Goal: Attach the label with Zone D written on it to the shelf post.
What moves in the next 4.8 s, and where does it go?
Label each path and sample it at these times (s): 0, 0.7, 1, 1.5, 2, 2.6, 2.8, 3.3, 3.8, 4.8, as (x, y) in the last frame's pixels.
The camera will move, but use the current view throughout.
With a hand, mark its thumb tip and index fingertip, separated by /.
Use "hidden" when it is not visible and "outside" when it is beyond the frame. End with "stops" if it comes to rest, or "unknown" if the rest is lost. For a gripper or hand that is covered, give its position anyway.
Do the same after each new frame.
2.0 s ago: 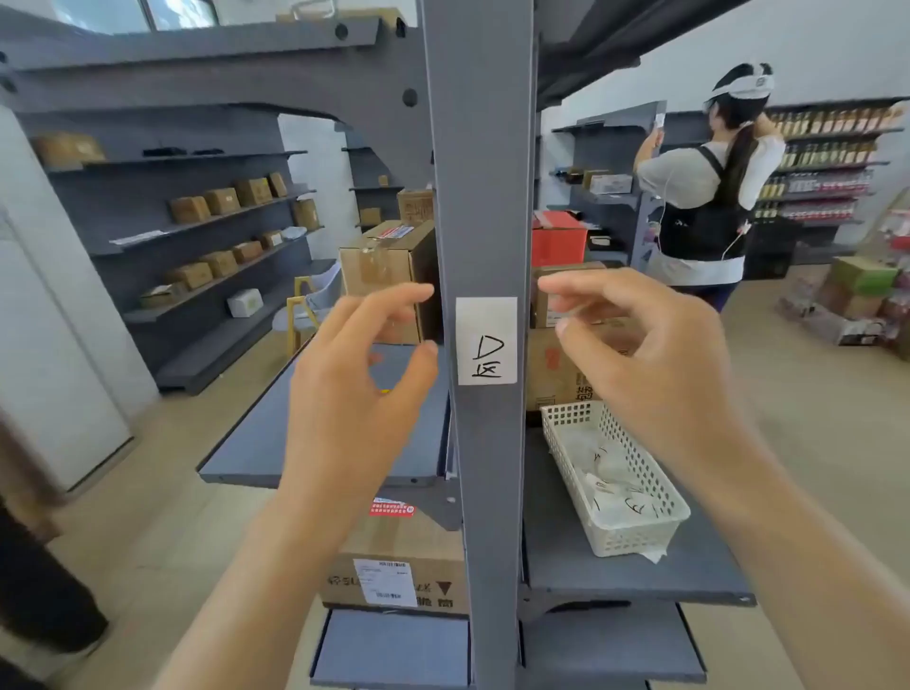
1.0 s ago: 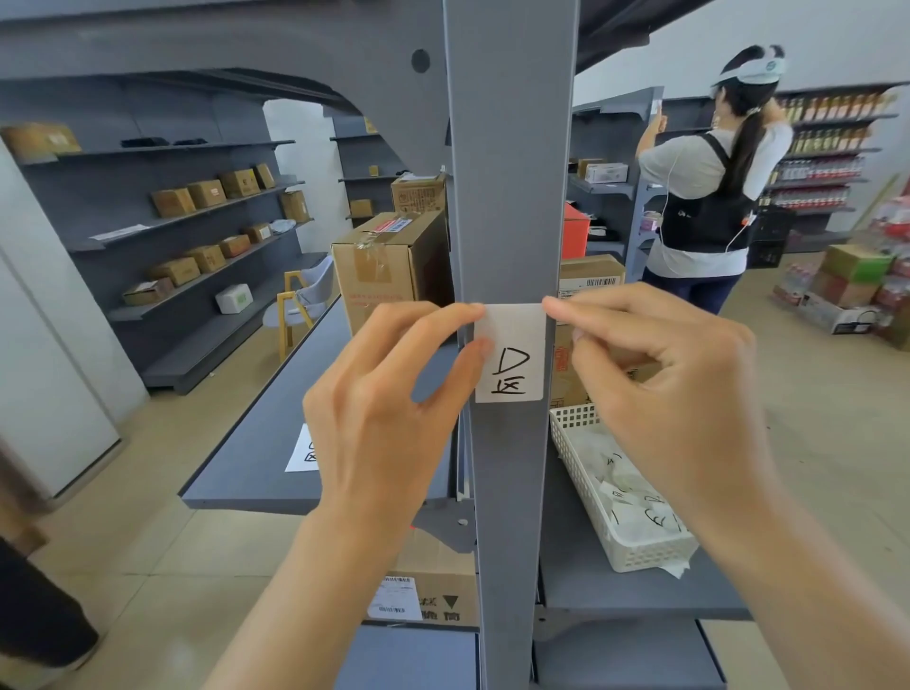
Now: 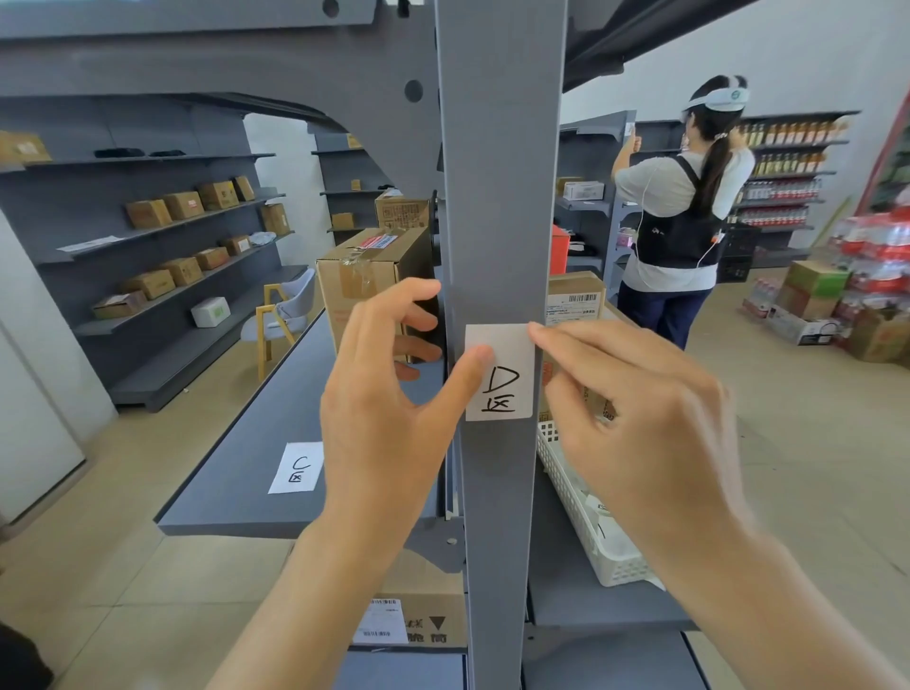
white Zone D label: (500, 371) (500, 370) (499, 371) (500, 371) (501, 370) (500, 371) (501, 372) (503, 374) (499, 378) (514, 408)
left hand: (487, 348)/(430, 290) (490, 350)/(427, 289) (488, 349)/(426, 290) (488, 348)/(430, 285) (489, 349)/(431, 287) (487, 348)/(438, 298) (487, 345)/(441, 298) (487, 339)/(487, 306) (491, 347)/(491, 310) (504, 384)/(476, 292)
right hand: (583, 356)/(543, 324) (591, 352)/(551, 326) (588, 346)/(544, 321) (587, 340)/(544, 325) (585, 342)/(550, 319) (557, 339)/(544, 330) (549, 338)/(543, 332) (545, 328)/(545, 323) (523, 349)/(528, 357) (526, 388)/(541, 395)

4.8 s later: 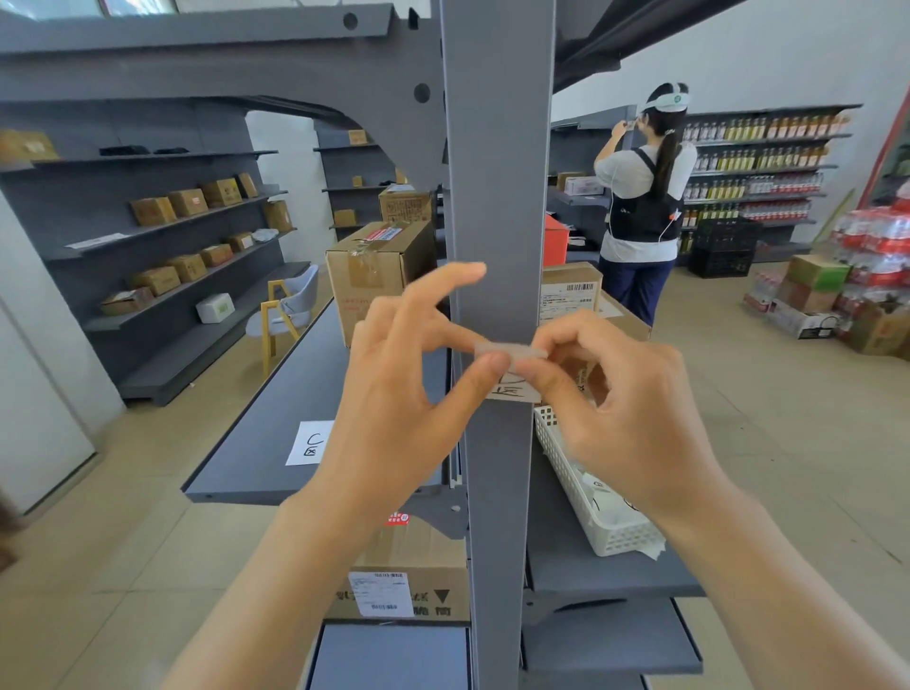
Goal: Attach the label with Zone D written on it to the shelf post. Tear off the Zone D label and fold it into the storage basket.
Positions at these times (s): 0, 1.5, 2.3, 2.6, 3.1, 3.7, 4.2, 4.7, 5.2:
white Zone D label: (510, 371) (592, 373) (693, 377) (692, 375) (637, 449) (618, 465) hidden hidden hidden
left hand: (502, 351)/(477, 269) (577, 342)/(595, 338) (675, 380)/(676, 373) (680, 380)/(680, 400) (630, 451)/(630, 443) (613, 467)/(619, 449) (608, 445)/(616, 418) (524, 452)/(548, 416) (259, 432)/(285, 421)
right hand: (522, 356)/(535, 362) (589, 350)/(591, 345) (688, 380)/(675, 368) (690, 375)/(680, 357) (643, 441)/(634, 438) (633, 458)/(612, 448) (630, 433)/(611, 416) (556, 421)/(555, 410) (304, 436)/(297, 392)

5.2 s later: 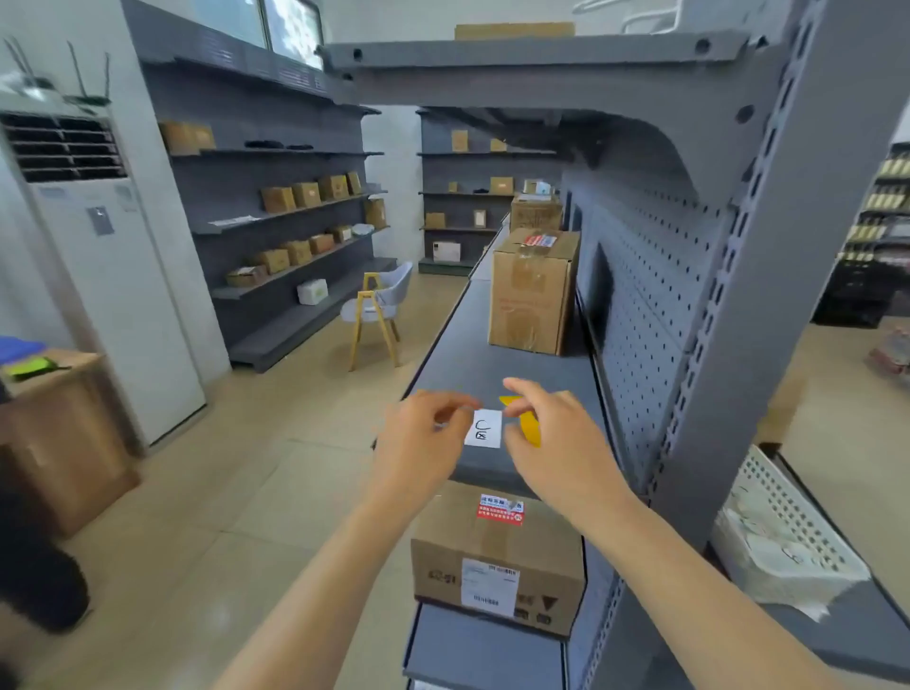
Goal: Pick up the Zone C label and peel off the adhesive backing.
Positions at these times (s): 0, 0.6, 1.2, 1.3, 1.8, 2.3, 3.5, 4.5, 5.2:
white Zone C label: (483, 428) (472, 437) (476, 428) (479, 428) (509, 432) (521, 426) (520, 426) (596, 384) (846, 441)
white label backing paper: hidden hidden hidden hidden hidden hidden hidden (616, 427) outside
left hand: (463, 409)/(482, 403) (472, 430)/(452, 413) (475, 420)/(459, 390) (478, 417)/(469, 384) (510, 416)/(528, 380) (538, 392)/(526, 345) (529, 393)/(529, 384) (551, 371)/(577, 383) (793, 420)/(820, 441)
right hand: (507, 419)/(499, 378) (490, 461)/(482, 445) (517, 404)/(524, 370) (521, 393)/(516, 377) (536, 406)/(524, 409) (560, 406)/(546, 417) (551, 402)/(539, 408) (646, 393)/(637, 403) outside

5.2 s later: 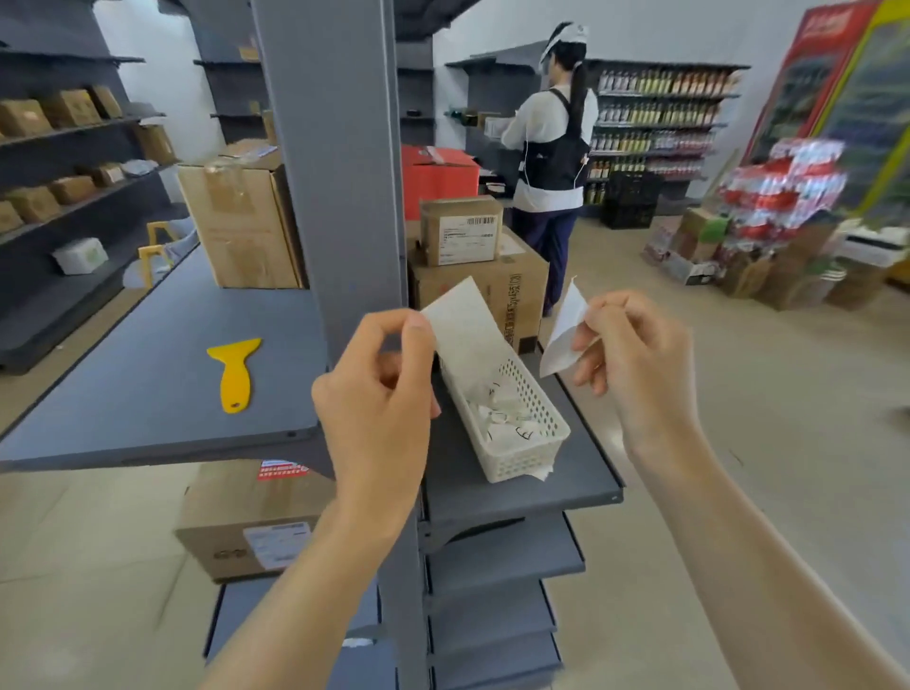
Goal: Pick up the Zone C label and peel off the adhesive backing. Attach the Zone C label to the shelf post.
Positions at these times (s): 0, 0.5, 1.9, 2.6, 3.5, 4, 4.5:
white Zone C label: (464, 329) (506, 352) (430, 274) (310, 231) (361, 275) (355, 277) (353, 273)
white label backing paper: (564, 330) hidden (488, 413) stops
left hand: (410, 317)/(434, 334) (477, 336)/(483, 343) (381, 240)/(405, 261) (258, 217)/(268, 216) (325, 263)/(327, 276) (332, 261)/(320, 284) (326, 213)/(297, 223)
right hand: (594, 315)/(580, 329) (505, 373)/(511, 385) (459, 248)/(477, 249) (351, 234)/(332, 246) (386, 244)/(407, 280) (378, 242)/(405, 283) (348, 205)/(408, 225)

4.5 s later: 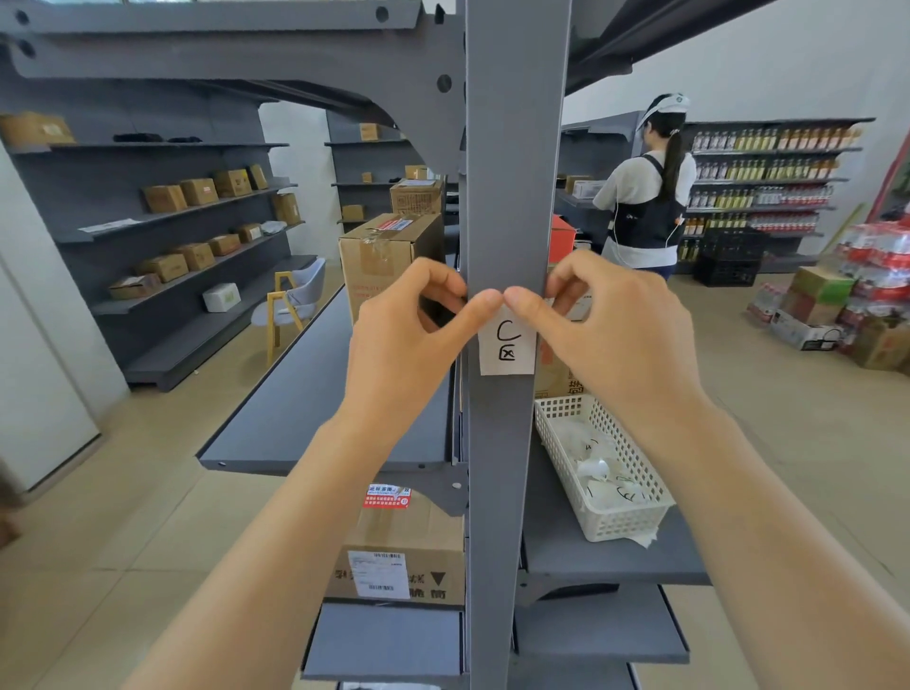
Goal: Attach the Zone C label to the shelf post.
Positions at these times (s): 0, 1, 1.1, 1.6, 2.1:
left hand: (494, 290)/(468, 295) (492, 376)/(462, 304) (490, 362)/(464, 302) (500, 343)/(466, 300) (477, 285)/(460, 303)
right hand: (513, 284)/(553, 298) (500, 379)/(554, 360) (498, 365)/(550, 347) (502, 341)/(555, 342) (524, 276)/(546, 307)

